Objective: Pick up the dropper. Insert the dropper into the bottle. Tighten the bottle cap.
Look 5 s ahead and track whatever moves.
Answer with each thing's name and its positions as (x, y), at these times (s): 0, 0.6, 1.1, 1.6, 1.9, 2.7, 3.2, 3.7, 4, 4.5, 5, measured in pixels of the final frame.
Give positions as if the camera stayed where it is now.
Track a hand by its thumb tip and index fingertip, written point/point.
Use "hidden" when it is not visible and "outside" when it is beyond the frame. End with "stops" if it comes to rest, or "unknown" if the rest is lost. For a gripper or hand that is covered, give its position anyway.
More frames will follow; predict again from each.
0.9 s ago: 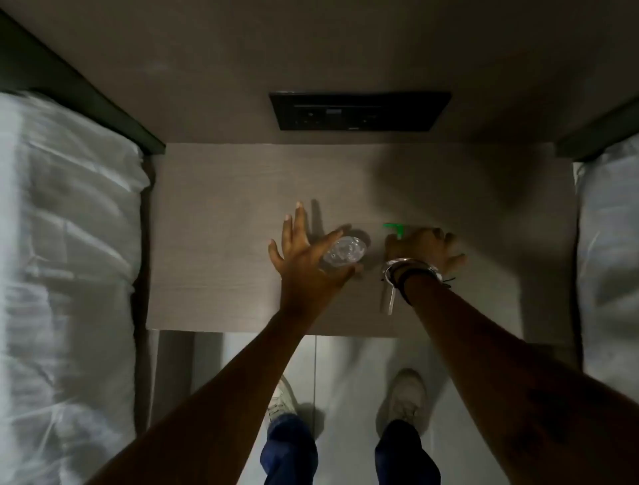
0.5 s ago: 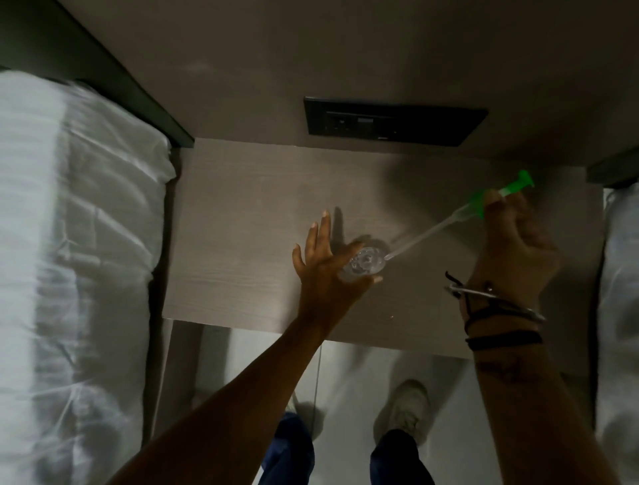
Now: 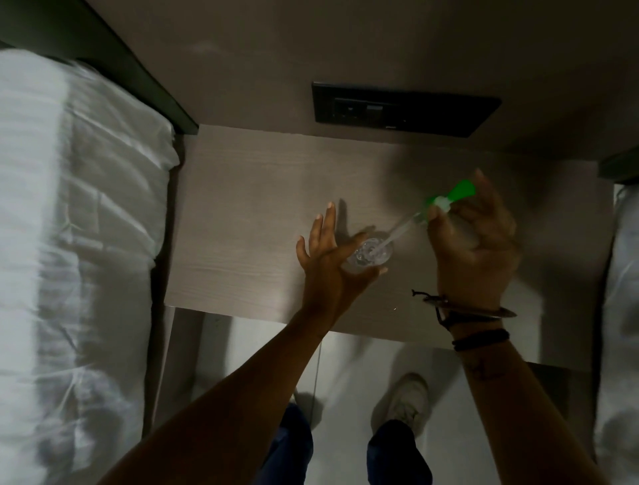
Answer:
green pump dropper with clear tube: (431, 207) (375, 258) (375, 251) (377, 249) (379, 251) (379, 252) (372, 249) (375, 248) (376, 249) (382, 261) (381, 260)
left hand: (387, 266)/(369, 232) (384, 270)/(367, 240) (380, 267)/(364, 241) (379, 265)/(369, 236) (380, 266)/(370, 239) (382, 266)/(371, 237) (384, 265)/(369, 245) (381, 271)/(369, 246) (377, 269)/(363, 254) (377, 271)/(377, 240) (375, 270)/(378, 234)
right hand: (434, 210)/(445, 196) (366, 271)/(389, 226) (366, 270)/(369, 231) (352, 271)/(375, 240) (352, 261)/(381, 231) (362, 262)/(375, 227) (363, 259)/(379, 245) (370, 259)/(375, 239) (358, 268)/(383, 228) (391, 258)/(369, 255) (390, 258)/(365, 254)

